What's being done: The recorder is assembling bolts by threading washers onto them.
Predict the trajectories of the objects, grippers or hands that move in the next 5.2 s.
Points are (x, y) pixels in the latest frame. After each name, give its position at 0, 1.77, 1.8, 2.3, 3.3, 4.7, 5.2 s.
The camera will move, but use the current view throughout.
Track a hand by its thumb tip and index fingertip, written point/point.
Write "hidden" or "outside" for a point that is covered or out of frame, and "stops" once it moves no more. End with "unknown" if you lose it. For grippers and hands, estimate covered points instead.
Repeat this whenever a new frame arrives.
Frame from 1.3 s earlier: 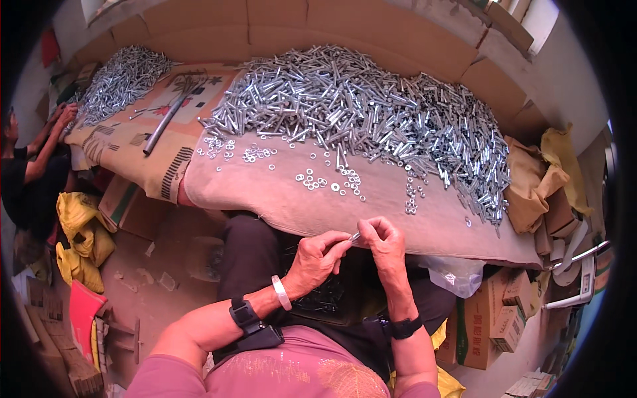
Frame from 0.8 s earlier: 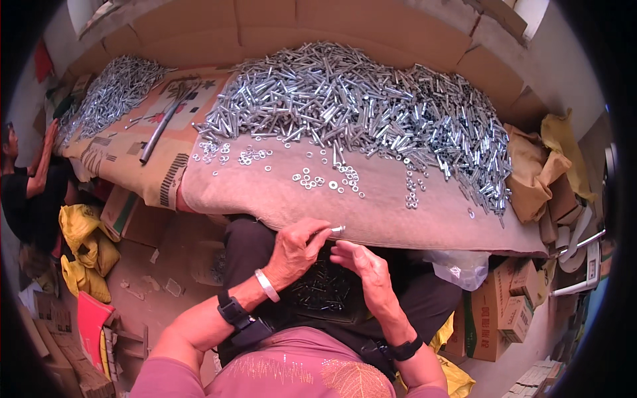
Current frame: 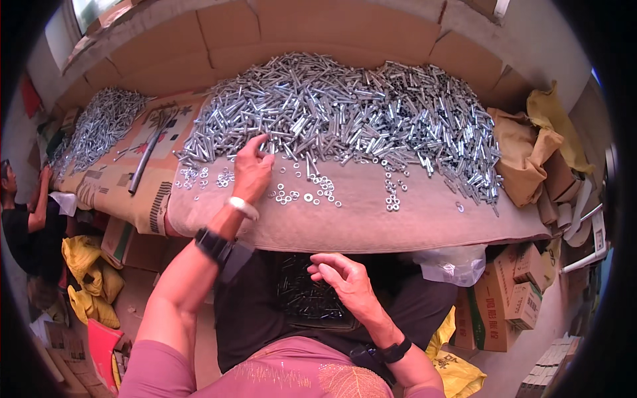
silver anchor bolt: hidden (254, 210) (255, 211) (282, 215) (315, 240) (314, 238) (310, 227)
left hand: (271, 157)/(267, 141) (245, 221)/(252, 217) (247, 222)/(253, 217) (272, 225)/(279, 223) (309, 244)/(316, 239) (307, 236)/(315, 240) (303, 227)/(310, 231)
right hand: (320, 266)/(313, 257) (305, 143)/(303, 137) (308, 141)/(304, 136) (323, 130)/(322, 128) (324, 232)/(322, 227) (323, 234)/(321, 226) (324, 202)/(326, 199)

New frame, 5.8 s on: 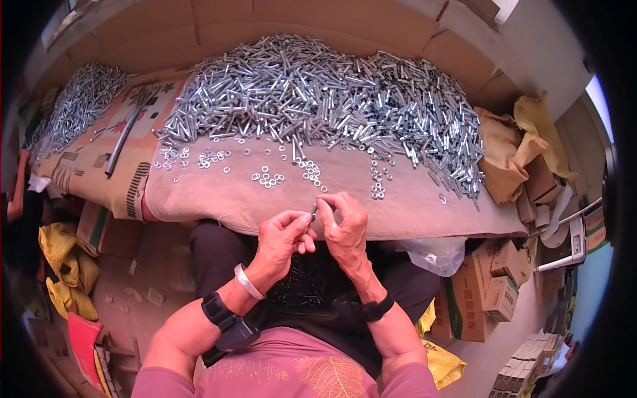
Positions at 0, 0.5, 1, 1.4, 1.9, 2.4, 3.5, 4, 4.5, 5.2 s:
silver anchor bolt: (314, 211) (321, 207) (324, 202) (329, 211) (321, 232) (313, 239) (297, 241) hidden hidden hidden
left hand: (306, 215)/(311, 219) (313, 212)/(317, 215) (316, 207)/(321, 209) (319, 216)/(323, 219) (312, 238)/(317, 242) (307, 248)/(306, 241) (287, 248)/(289, 241) (303, 277)/(305, 270) (304, 266)/(310, 259) (292, 145)/(287, 142)
right hand: (322, 203)/(323, 199) (343, 203)/(342, 197) (374, 168)/(378, 167) (338, 203)/(339, 199) (332, 225)/(330, 219) (318, 225)/(323, 233) (301, 252)/(300, 242) (304, 185)/(321, 166) (320, 176)/(327, 160) (341, 188)/(346, 178)

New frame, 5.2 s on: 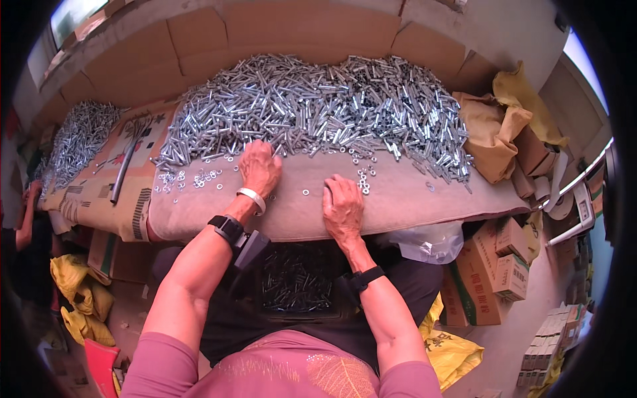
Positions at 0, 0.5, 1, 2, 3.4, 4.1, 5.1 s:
left hand: (276, 157)/(271, 155) (316, 188)/(312, 178) (244, 180)/(242, 172) (219, 172)/(199, 162) (283, 187)/(276, 174) (233, 175)/(230, 173) (254, 170)/(252, 168)

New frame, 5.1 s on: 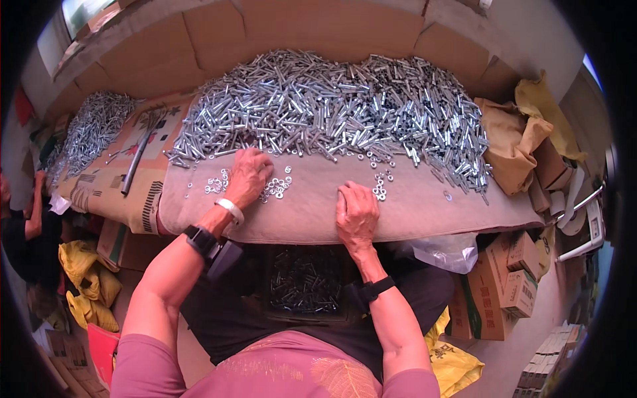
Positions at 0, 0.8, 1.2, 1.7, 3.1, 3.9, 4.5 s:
silver anchor bolt: hidden hidden hidden (248, 150) (277, 259) (296, 239) (306, 232)
left hand: (269, 168)/(268, 165) (257, 166)/(260, 162) (246, 165)/(252, 158) (249, 161)/(242, 159) (268, 266)/(280, 265) (284, 248)/(293, 244) (293, 239)/(302, 235)
right hand: (342, 196)/(344, 188) (342, 196)/(344, 187) (343, 198)/(344, 188) (344, 197)/(344, 189) (324, 204)/(326, 190) (341, 172)/(341, 168) (342, 138)/(348, 131)

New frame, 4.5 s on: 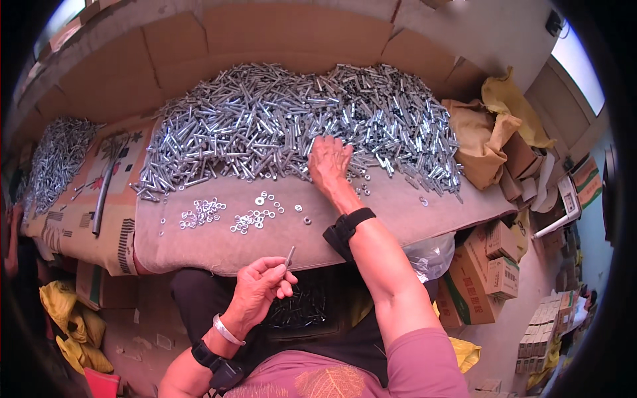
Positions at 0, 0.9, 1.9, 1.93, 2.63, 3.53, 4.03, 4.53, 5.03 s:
silver anchor bolt: (290, 257) (289, 255) (295, 260) (295, 261) (300, 271) (256, 254) (278, 250) (257, 243) (256, 243)
left hand: (278, 266)/(286, 261) (279, 265)/(285, 259) (288, 271)/(292, 263) (286, 270)/(291, 262) (292, 279)/(298, 271) (249, 258)/(258, 256) (271, 258)/(280, 256) (248, 249)/(258, 249) (249, 251)/(259, 251)
right hand: (312, 153)/(318, 146) (323, 167)/(327, 164) (317, 245)/(313, 231) (317, 246)/(313, 232) (313, 248)/(309, 240) (263, 194)/(264, 191) (283, 241)/(284, 237) (270, 218)/(267, 206) (269, 202)/(270, 202)

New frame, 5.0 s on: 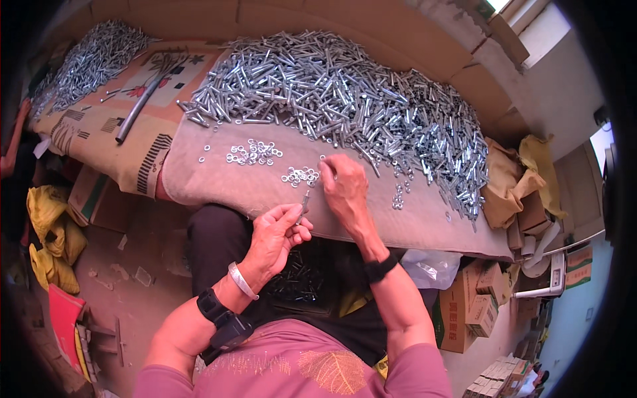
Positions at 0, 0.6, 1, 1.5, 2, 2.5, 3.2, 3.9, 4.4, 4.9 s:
silver anchor bolt: (305, 202) (342, 224) (348, 208) (350, 204) (353, 212) (357, 228) (358, 244) (339, 236) (353, 258) hidden
left hand: (295, 207)/(303, 210) (335, 228)/(339, 230) (340, 211)/(344, 215) (342, 208)/(345, 212) (345, 212)/(350, 217) (349, 226)/(356, 231) (351, 243)/(352, 247) (331, 240)/(332, 237) (348, 263)/(350, 257) (328, 254)/(330, 244)
right hand: (327, 167)/(328, 167) (353, 217)/(349, 214) (378, 193)/(375, 187) (380, 167)/(377, 165) (373, 188)/(374, 186) (370, 219)/(367, 218) (372, 241)/(374, 230) (351, 234)/(350, 220) (368, 224)/(341, 223) (341, 263)/(335, 252)

